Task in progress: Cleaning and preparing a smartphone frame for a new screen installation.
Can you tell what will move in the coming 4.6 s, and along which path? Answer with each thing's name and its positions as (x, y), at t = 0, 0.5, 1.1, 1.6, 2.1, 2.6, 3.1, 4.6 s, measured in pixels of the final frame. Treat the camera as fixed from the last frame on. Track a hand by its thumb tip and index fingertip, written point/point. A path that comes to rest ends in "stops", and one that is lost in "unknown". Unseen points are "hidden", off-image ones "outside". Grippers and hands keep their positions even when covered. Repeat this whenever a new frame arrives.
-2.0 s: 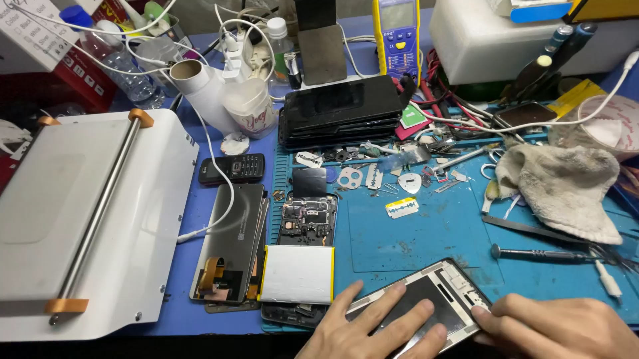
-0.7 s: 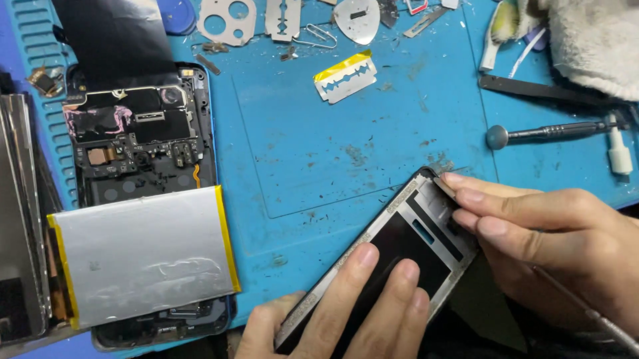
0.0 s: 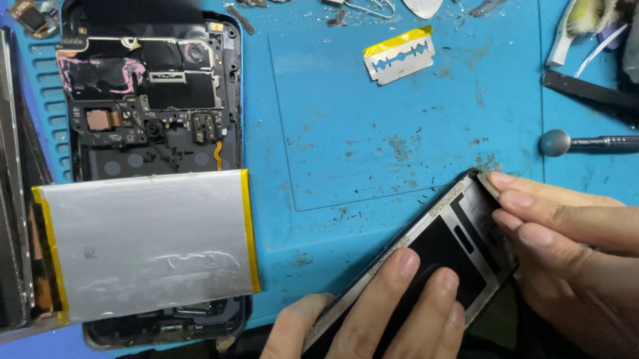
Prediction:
thin metal scraper knife: (559, 274) (559, 258) (563, 247) (562, 260) (571, 273) (557, 258) (562, 266) (562, 244)
left hand: (432, 325)/(450, 311) (443, 331)/(450, 308) (437, 332)/(451, 307) (444, 331)/(448, 307) (442, 336)/(452, 322) (433, 340)/(452, 326) (439, 334)/(451, 321) (429, 345)/(444, 322)
right hand: (529, 229)/(506, 200) (518, 214)/(520, 195) (567, 222)/(525, 191) (539, 227)/(519, 195) (531, 222)/(509, 196) (527, 242)/(528, 224) (528, 227)/(521, 223) (537, 205)/(518, 203)

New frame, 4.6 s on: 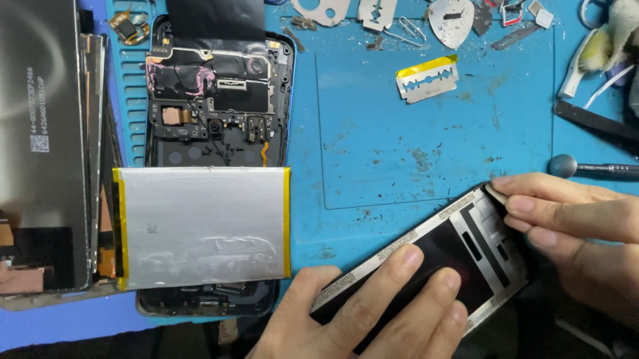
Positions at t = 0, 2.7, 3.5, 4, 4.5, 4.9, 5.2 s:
black and silver smartphone frame: (419, 272) hidden hidden hidden (424, 212) (459, 264) (450, 266)
thin metal scraper knife: (564, 254) (529, 153) (539, 152) (573, 162) (527, 168) (598, 251) (608, 279)
right hand: (542, 216)/(525, 213) (482, 146)/(505, 151) (492, 145)/(508, 151) (516, 144)/(538, 164) (491, 150)/(484, 147) (541, 213)/(556, 210) (557, 227)/(528, 212)

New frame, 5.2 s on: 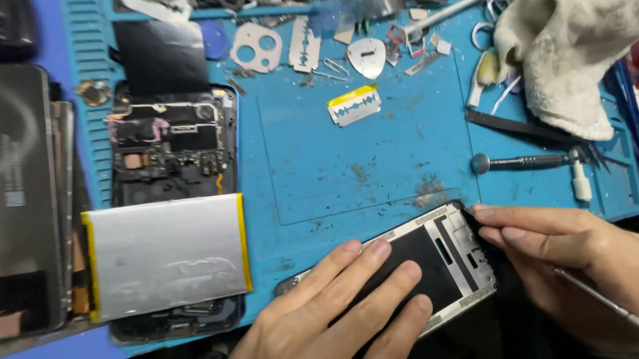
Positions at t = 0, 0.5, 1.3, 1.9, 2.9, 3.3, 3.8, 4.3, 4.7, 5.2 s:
black and silver smartphone frame: (391, 281) (383, 259) (379, 262) (381, 262) (377, 260) (374, 259) (374, 259) (371, 257) stops
thin metal scraper knife: (564, 276) (562, 266) (547, 253) (564, 266) (548, 254) (543, 250) (544, 249) (541, 251) (542, 249) (566, 238)
left hand: (402, 326)/(418, 296) (389, 294)/(409, 269) (395, 292)/(409, 275) (398, 293)/(406, 279) (390, 296)/(403, 277) (389, 297)/(401, 280) (384, 294)/(399, 278) (387, 293)/(396, 278) (384, 300)/(394, 285) (388, 301)/(393, 287)
right hand: (510, 232)/(485, 220) (534, 230)/(502, 217) (524, 227)/(493, 204) (540, 242)/(508, 212) (527, 228)/(494, 210) (519, 227)/(491, 207) (520, 228)/(490, 208) (514, 230)/(486, 208) (515, 225)/(486, 209) (531, 213)/(505, 198)

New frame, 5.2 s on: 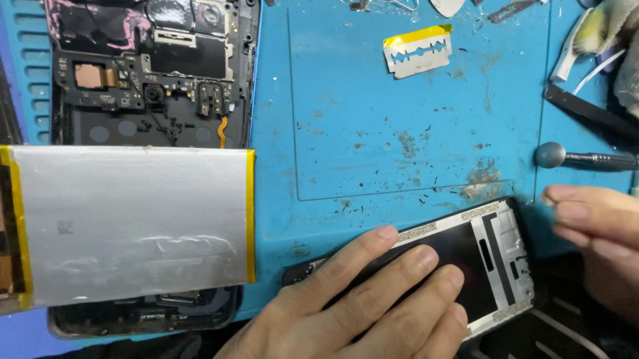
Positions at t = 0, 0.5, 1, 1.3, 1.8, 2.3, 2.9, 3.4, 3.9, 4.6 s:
thin metal scraper knife: (614, 257) (594, 262) (590, 260) (584, 262) (585, 260) (585, 257) (584, 251) (574, 242) (578, 244) (571, 259)
right hand: (575, 222)/(549, 202) (571, 229)/(538, 210) (560, 221)/(531, 209) (553, 225)/(531, 207) unknown

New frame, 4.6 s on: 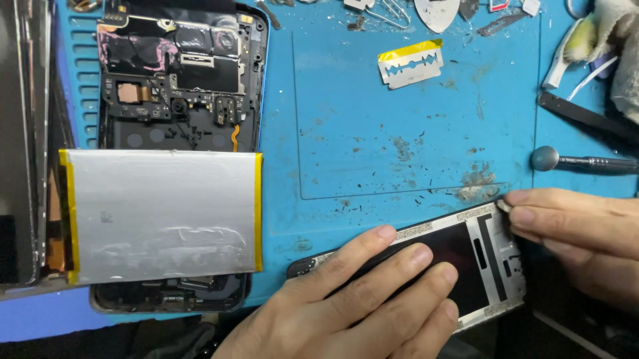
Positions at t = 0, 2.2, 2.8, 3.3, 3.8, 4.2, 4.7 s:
black and silver smartphone frame: (413, 267) (360, 168) (365, 176) (370, 186) (371, 194) (374, 200) (383, 215)
left hand: (429, 330)/(446, 313) (336, 158)/(346, 140) unknown

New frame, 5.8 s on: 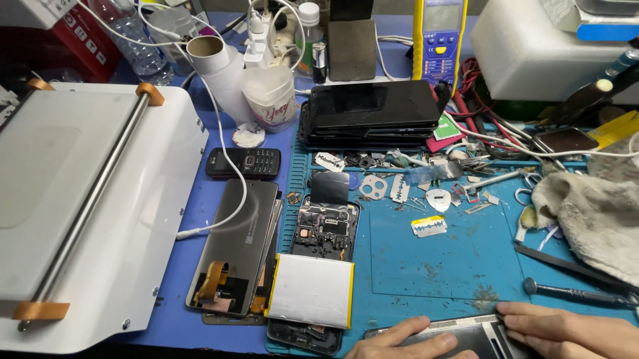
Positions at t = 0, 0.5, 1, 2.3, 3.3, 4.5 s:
black and silver smartphone frame: (445, 343) (448, 344) (449, 346) outside (460, 352) (454, 353)
left hand: outside/(463, 350) outside/(455, 341) outside/(460, 348) outside outside outside

